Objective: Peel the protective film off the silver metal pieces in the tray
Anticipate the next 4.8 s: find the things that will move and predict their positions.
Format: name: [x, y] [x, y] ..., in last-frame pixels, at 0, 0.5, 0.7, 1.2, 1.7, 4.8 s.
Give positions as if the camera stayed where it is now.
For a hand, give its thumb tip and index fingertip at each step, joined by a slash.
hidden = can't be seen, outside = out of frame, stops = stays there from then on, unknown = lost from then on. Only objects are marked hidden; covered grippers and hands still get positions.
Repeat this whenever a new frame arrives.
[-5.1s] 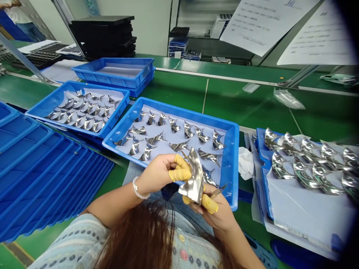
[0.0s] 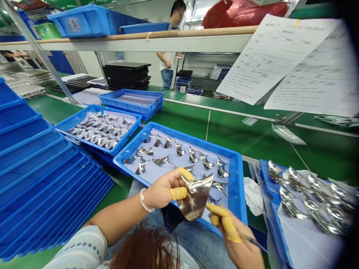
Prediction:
curved silver metal piece: [196, 197] [203, 206] [204, 207] [203, 200] [199, 198] [166, 176]
thin blue pen-like tool: hidden [235, 250] [234, 250] [233, 241] [237, 239] [216, 218]
left hand: [187, 193]/[187, 185] [195, 202]/[194, 195] [195, 202]/[196, 196] [195, 194]/[193, 180] [193, 184]/[193, 180] [150, 158]/[151, 157]

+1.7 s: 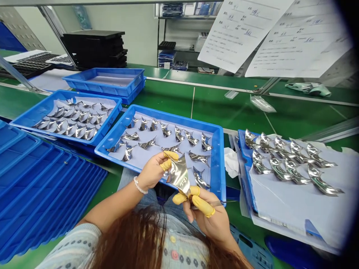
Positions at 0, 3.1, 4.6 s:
curved silver metal piece: [179, 175] [150, 159] [150, 159]
curved silver metal piece: [128, 153] [131, 151] [190, 180]
thin blue pen-like tool: [214, 203] [199, 187] [204, 199]
left hand: [175, 162]/[177, 158] [134, 143]/[135, 142] [180, 195]/[178, 188]
right hand: [194, 195]/[181, 198] [197, 172]/[185, 174] [181, 191]/[180, 192]

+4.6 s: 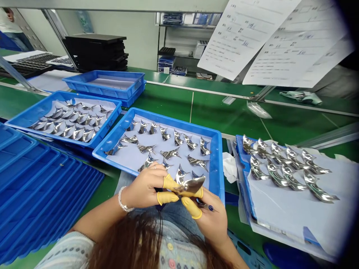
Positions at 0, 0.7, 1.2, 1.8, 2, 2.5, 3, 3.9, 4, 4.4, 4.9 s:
curved silver metal piece: [190, 186] [190, 185] [188, 193] [188, 190] [191, 193] [191, 201] [191, 209] [189, 210] [188, 209] [189, 198] [176, 182]
thin blue pen-like tool: [204, 205] [210, 188] [222, 185] [216, 189] [222, 189] [201, 189] hidden hidden hidden hidden [200, 194]
left hand: [180, 201]/[178, 194] [182, 199]/[182, 194] [181, 198]/[175, 199] [182, 199]/[178, 194] [180, 200]/[178, 199] [179, 203]/[175, 203] [178, 202]/[175, 203] [176, 196]/[176, 200] [175, 196]/[175, 199] [178, 196]/[174, 198] [176, 173]/[171, 177]
right hand: [181, 197]/[179, 197] [188, 180]/[190, 187] [211, 179]/[197, 185] [195, 181]/[192, 188] [227, 185]/[198, 179] [205, 188]/[190, 186] [220, 231]/[196, 213] [207, 233]/[200, 218] [208, 235]/[200, 218] [205, 207]/[197, 209] [188, 197]/[185, 203]

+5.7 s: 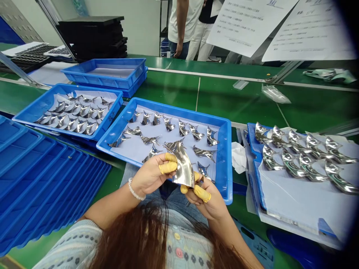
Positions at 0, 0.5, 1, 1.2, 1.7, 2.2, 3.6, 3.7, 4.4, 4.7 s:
curved silver metal piece: [182, 164] [180, 166] hidden hidden hidden [134, 153] stops
curved silver metal piece: [118, 140] [118, 140] [118, 140] [118, 140] [118, 140] [118, 140] [163, 166] [168, 176] [189, 174] [191, 178]
thin blue pen-like tool: hidden hidden [194, 183] [196, 181] [195, 182] [195, 182] [189, 176] [192, 180] [207, 187] [207, 191]
left hand: [178, 165]/[175, 165] [181, 167]/[175, 165] [138, 148]/[142, 146] [137, 152]/[140, 151] [144, 147]/[145, 143] [146, 139]/[147, 137] [162, 158]/[162, 156] [170, 164]/[169, 164] [181, 182]/[178, 179] [183, 187]/[181, 184]
right hand: [196, 187]/[190, 186] [192, 187]/[187, 187] [194, 169]/[189, 171] [195, 169]/[191, 172] [195, 169]/[191, 172] [195, 170]/[190, 172] [180, 177]/[175, 171] [179, 183]/[175, 179] [186, 187]/[187, 186] [185, 191]/[187, 190]

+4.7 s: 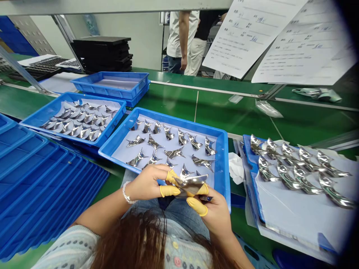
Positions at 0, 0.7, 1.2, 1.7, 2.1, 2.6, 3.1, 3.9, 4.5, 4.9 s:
curved silver metal piece: [190, 185] [179, 179] [181, 175] [182, 173] [179, 174] [180, 178] [183, 175] [138, 158] [121, 152] [122, 152]
thin blue pen-like tool: [205, 199] [203, 200] [199, 189] [196, 192] [193, 194] [190, 197] [192, 194] [195, 190] stops
left hand: [182, 193]/[181, 191] [177, 171]/[171, 174] [180, 166]/[173, 173] [182, 172]/[176, 173] [179, 174]/[174, 175] [179, 181]/[181, 180] [175, 175]/[175, 174] [135, 145]/[132, 146] [125, 148]/[121, 150] [130, 146]/[127, 146]
right hand: [184, 198]/[185, 198] [192, 197]/[182, 199] [187, 194]/[183, 193] [189, 190]/[186, 194] [188, 188]/[186, 190] [177, 191]/[178, 177] [184, 183]/[182, 176] [195, 174]/[187, 174] [191, 177]/[185, 177] [191, 177]/[184, 178]

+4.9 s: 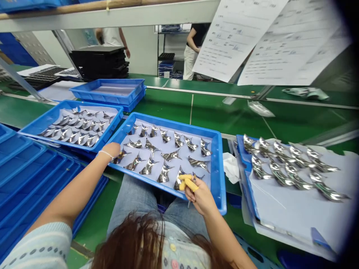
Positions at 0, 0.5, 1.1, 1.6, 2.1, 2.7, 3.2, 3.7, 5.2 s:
curved silver metal piece: [199, 163] [191, 158] [185, 165] [174, 175] [180, 173] [182, 176] [181, 177] [196, 159] hidden
thin blue pen-like tool: [192, 193] [200, 185] [212, 173] [212, 191] [200, 187] [201, 196] [202, 197] hidden hidden
left hand: [128, 150]/[125, 151] [168, 175]/[168, 176] [177, 170]/[180, 173] [170, 168]/[170, 176] [174, 171]/[174, 178] [175, 181]/[175, 184] [175, 178]/[175, 181] [168, 170]/[172, 167] [167, 166]/[171, 166]
right hand: [186, 178]/[181, 180] [187, 157]/[189, 154] [194, 168]/[193, 165] [197, 185]/[188, 179] [186, 186]/[186, 190] [180, 196]/[181, 194] [185, 191]/[182, 194] [205, 165]/[204, 165] [180, 160]/[180, 159]

